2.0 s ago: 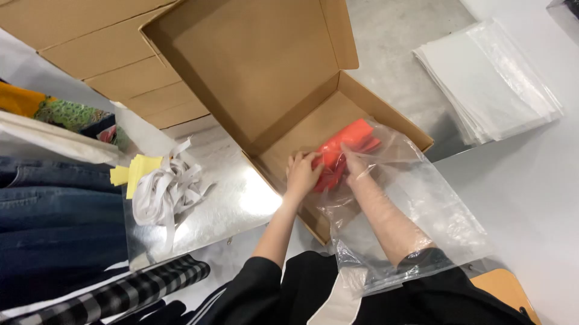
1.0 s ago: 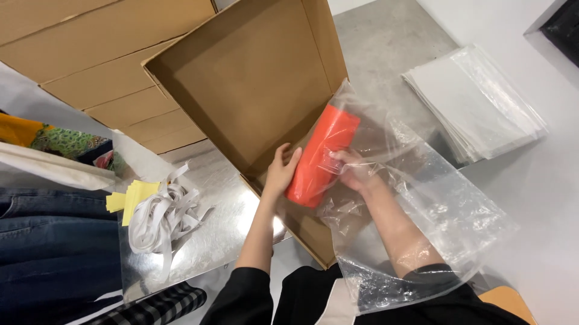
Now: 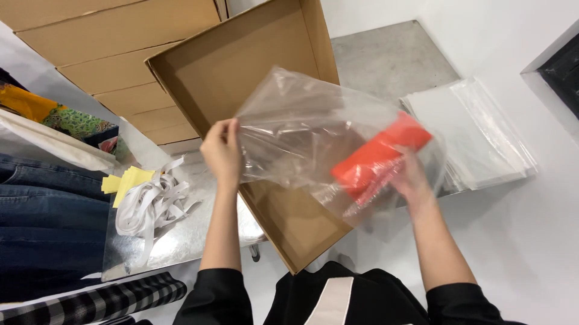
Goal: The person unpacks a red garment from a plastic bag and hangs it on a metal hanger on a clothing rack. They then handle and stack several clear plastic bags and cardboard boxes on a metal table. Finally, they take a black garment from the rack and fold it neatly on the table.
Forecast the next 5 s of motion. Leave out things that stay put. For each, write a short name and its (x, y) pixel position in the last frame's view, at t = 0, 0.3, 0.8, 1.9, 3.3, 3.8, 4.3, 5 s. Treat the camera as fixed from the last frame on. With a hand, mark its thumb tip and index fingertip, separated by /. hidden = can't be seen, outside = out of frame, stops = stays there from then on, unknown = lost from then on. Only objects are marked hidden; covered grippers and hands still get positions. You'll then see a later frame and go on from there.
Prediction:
red polo shirt with navy collar: (382, 158) (445, 167) (480, 219) outside outside outside outside outside
clear plastic bag: (337, 144) (313, 145) (323, 169) (326, 177) stops
left hand: (235, 120)/(237, 122) (209, 127)/(213, 131) (263, 160)/(248, 138) outside outside outside outside outside
right hand: (393, 143)/(389, 139) (460, 154)/(456, 152) (491, 208)/(502, 204) outside outside outside outside outside

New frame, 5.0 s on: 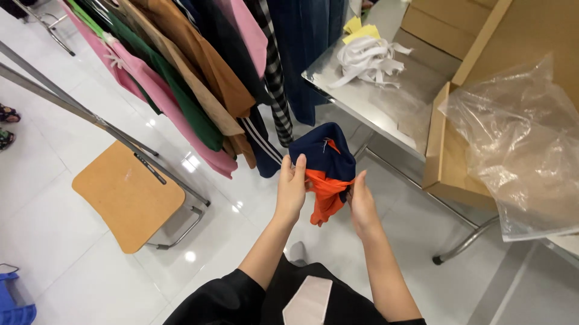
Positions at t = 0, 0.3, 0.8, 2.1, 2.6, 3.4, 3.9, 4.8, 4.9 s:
red polo shirt with navy collar: (326, 173) (308, 134) (273, 74) (252, 55) (288, 116) (354, 160) (349, 175) (368, 175) (366, 173)
metal wire hanger: hidden outside outside outside (344, 102) (475, 188) (394, 176) (385, 176) (380, 174)
left hand: (301, 159)/(306, 164) (305, 131)/(300, 126) (233, 42)/(239, 37) (237, 31)/(242, 31) (282, 92)/(287, 95) (361, 140)/(368, 145) (315, 131)/(317, 147) (313, 148)/(311, 146) (320, 150)/(318, 145)
right hand: (363, 170)/(340, 165) (319, 145)/(312, 151) (318, 45)/(308, 41) outside (341, 116)/(351, 111) (473, 144)/(464, 171) (419, 150)/(407, 169) (395, 168)/(398, 180) (385, 172)/(388, 174)

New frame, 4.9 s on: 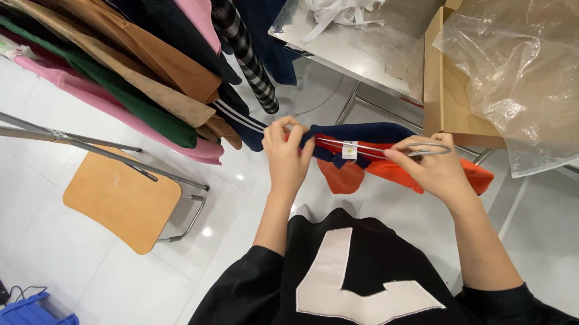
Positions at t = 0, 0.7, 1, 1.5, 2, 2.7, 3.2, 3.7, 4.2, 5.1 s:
red polo shirt with navy collar: (369, 157) (354, 163) (355, 166) (338, 179) (326, 164) (287, 168) (82, 252) outside (198, 114) (198, 114)
clear plastic bag: (516, 77) (516, 77) (516, 77) (516, 77) (516, 77) (516, 77) (516, 77) hidden hidden (543, 72)
metal wire hanger: (385, 150) (374, 151) (370, 154) (343, 156) (324, 141) (281, 140) (55, 158) outside hidden hidden
left hand: (311, 139)/(307, 135) (316, 140)/(321, 130) (300, 138)/(303, 139) (277, 143)/(284, 141) (264, 148)/(269, 144) (223, 138)/(225, 131) (53, 181)/(31, 169) (41, 194)/(13, 184) (144, 168)/(127, 157) (491, 162)/(490, 160)
right hand: (391, 151)/(394, 152) (372, 153)/(367, 150) (432, 136)/(416, 136) (414, 204)/(405, 209) (435, 128)/(433, 134) (372, 169)/(359, 164) (170, 192)/(151, 180) outside (154, 124)/(143, 122) (547, 154)/(527, 158)

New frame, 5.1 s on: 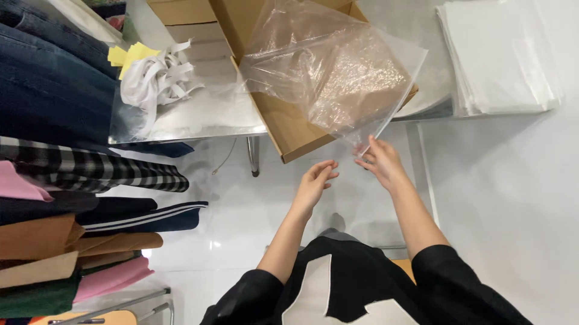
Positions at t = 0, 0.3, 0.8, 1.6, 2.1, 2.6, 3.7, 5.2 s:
clear plastic bag: (333, 72) (371, 54) (362, 56) (337, 74) (331, 60) (308, 97) (308, 91) (297, 52)
left hand: (329, 168)/(333, 162) (305, 130)/(299, 131) (268, 116)/(267, 123) (227, 154)/(236, 162) (227, 109)/(235, 116) (223, 158)/(235, 168) (227, 98)/(234, 107) (209, 92)/(214, 97)
right hand: (368, 134)/(363, 141) (411, 125)/(406, 123) (415, 119)/(409, 119) (419, 128)/(417, 128) (441, 85)/(433, 87) (406, 110)/(405, 110) (404, 85)/(395, 98) (391, 17)/(390, 23)

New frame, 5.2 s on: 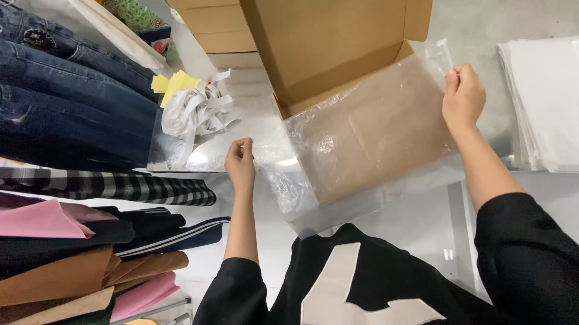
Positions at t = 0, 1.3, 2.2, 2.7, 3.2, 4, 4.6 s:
clear plastic bag: (357, 140) (417, 171) outside outside outside outside outside
left hand: (248, 141)/(253, 146) (361, 119)/(357, 120) (495, 96)/(504, 57) (521, 80)/(519, 68) (552, 69)/(524, 66) outside outside
right hand: (454, 72)/(451, 77) (480, 212)/(476, 211) outside outside outside outside outside

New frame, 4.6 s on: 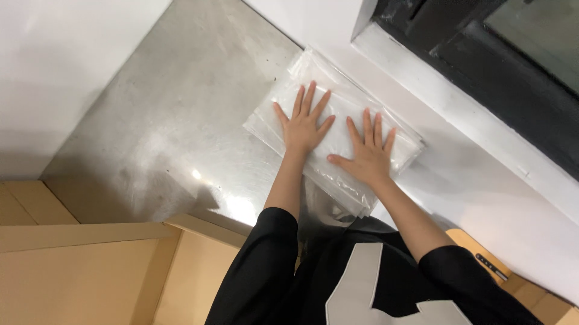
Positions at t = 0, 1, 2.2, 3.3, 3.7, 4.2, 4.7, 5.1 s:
clear plastic bag: (335, 134) (346, 138) (349, 223) stops
cardboard box with hinged lid: (136, 275) (136, 275) (179, 262) (209, 260) (220, 267) (216, 260) (202, 279) (204, 288)
left hand: (334, 116)/(330, 92) (295, 115)/(288, 95) outside outside outside outside outside outside
right hand: (326, 158)/(348, 119) (338, 195)/(358, 143) (149, 292)/(127, 278) (286, 273)/(274, 262) (323, 280)/(304, 257) (277, 275)/(275, 250) (272, 301)/(235, 294) outside

